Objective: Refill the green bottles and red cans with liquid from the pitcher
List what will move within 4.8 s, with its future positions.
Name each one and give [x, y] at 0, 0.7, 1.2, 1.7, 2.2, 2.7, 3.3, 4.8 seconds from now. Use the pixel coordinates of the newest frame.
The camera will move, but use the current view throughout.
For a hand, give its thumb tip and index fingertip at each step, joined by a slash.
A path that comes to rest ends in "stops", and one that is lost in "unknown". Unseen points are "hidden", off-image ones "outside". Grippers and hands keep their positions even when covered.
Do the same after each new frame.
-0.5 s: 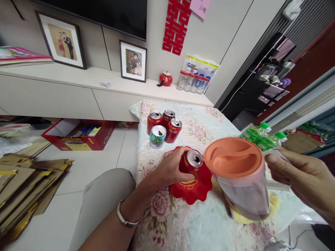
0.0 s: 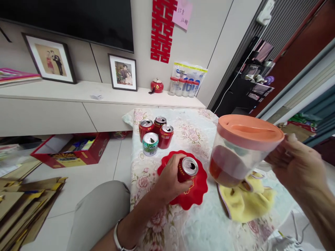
red drink can: [187, 171] [187, 172] [186, 171] [187, 172] [187, 170] [187, 175] [193, 181] [206, 184]
yellow cloth: [246, 199] [246, 199] [246, 199] [246, 199] [246, 199] [242, 192] [259, 205] [261, 204]
left hand: [190, 180]/[189, 160] [192, 185]/[189, 164] [191, 184]/[189, 164] [193, 186]/[187, 161] [194, 174]/[183, 157] [195, 179]/[183, 161] [200, 182]/[189, 166] [223, 194]/[199, 164]

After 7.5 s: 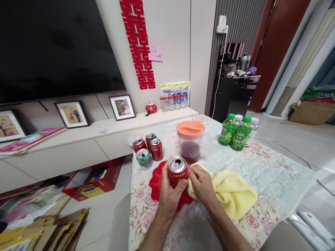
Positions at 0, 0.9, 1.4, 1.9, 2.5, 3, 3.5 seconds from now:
red drink can: [178, 173] [178, 172] [177, 172] [171, 170] [176, 173] [175, 172] [173, 171]
left hand: [185, 177]/[172, 160] [183, 174]/[175, 163] [184, 173]/[172, 161] [171, 170]/[170, 164] [183, 174]/[175, 165] unknown
right hand: [188, 169]/[182, 168] [190, 169]/[183, 164] [190, 171]/[184, 163] [184, 182]/[182, 185] [189, 172]/[188, 171] [183, 183]/[184, 183] [184, 180]/[187, 180]

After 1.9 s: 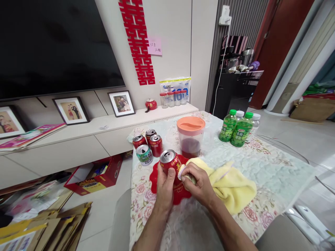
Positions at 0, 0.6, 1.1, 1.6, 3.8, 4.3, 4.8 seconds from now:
red drink can: [171, 165] [176, 168] [175, 167] [173, 166] hidden [177, 168] [183, 173]
left hand: [171, 166]/[170, 160] [183, 170]/[175, 161] unknown
right hand: [184, 177]/[182, 180] [189, 167]/[188, 166] [183, 178]/[184, 178] [184, 175]/[187, 176] [183, 177]/[183, 178] [188, 173]/[184, 170] [195, 162]/[191, 160]

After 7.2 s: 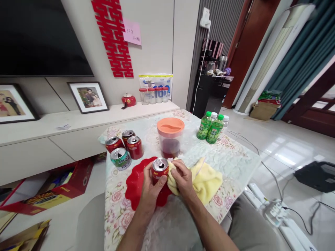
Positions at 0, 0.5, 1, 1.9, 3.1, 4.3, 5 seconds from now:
red drink can: [160, 172] [162, 172] [159, 169] [155, 164] [153, 166] [149, 169] [145, 168]
yellow cloth: [202, 181] [202, 179] [196, 178] [196, 180] stops
left hand: [164, 174]/[156, 162] [158, 169]/[159, 161] unknown
right hand: [172, 169]/[169, 164] [173, 167]/[170, 163] [164, 153]/[161, 149] [166, 161]/[163, 156] [167, 159]/[156, 160] [163, 157]/[159, 167] [159, 161]/[153, 164]

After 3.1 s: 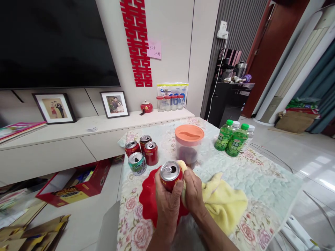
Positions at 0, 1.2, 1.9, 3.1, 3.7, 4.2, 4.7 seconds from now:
red drink can: [171, 176] [167, 179] [163, 178] [169, 173] [166, 174] [173, 175] [163, 174]
left hand: [178, 177]/[168, 171] [176, 180]/[160, 171] [173, 177]/[154, 168] [175, 173]/[164, 165] [172, 174]/[158, 166] [175, 173]/[167, 162] [164, 171]/[155, 163]
right hand: [186, 169]/[174, 170] [181, 167]/[175, 177] [177, 171]/[170, 174] [184, 173]/[181, 167] [178, 172]/[180, 177] [187, 170]/[185, 168] [176, 173]/[176, 178]

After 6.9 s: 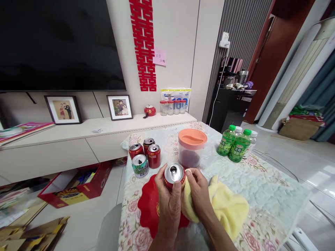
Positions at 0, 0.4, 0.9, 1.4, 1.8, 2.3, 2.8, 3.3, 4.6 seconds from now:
red drink can: [174, 178] [174, 178] [179, 177] [183, 180] [185, 181] [185, 182] [179, 179] [177, 177] [173, 176]
yellow cloth: [222, 206] [224, 206] [224, 206] [226, 207] [226, 207] [216, 211] [225, 206] [223, 207] [222, 208]
left hand: [175, 177]/[166, 167] [177, 176]/[168, 166] [183, 177]/[173, 165] [189, 183]/[179, 168] [191, 184]/[183, 169] [192, 185]/[183, 169] [186, 179]/[175, 165] [181, 176]/[173, 166] [169, 174]/[166, 167]
right hand: [186, 170]/[185, 175] [189, 172]/[187, 175] [192, 172]/[185, 164] [195, 168]/[189, 168] [196, 169]/[195, 171] [187, 168]/[186, 174] [191, 171]/[189, 174] [192, 173]/[189, 176] [187, 189]/[186, 191]

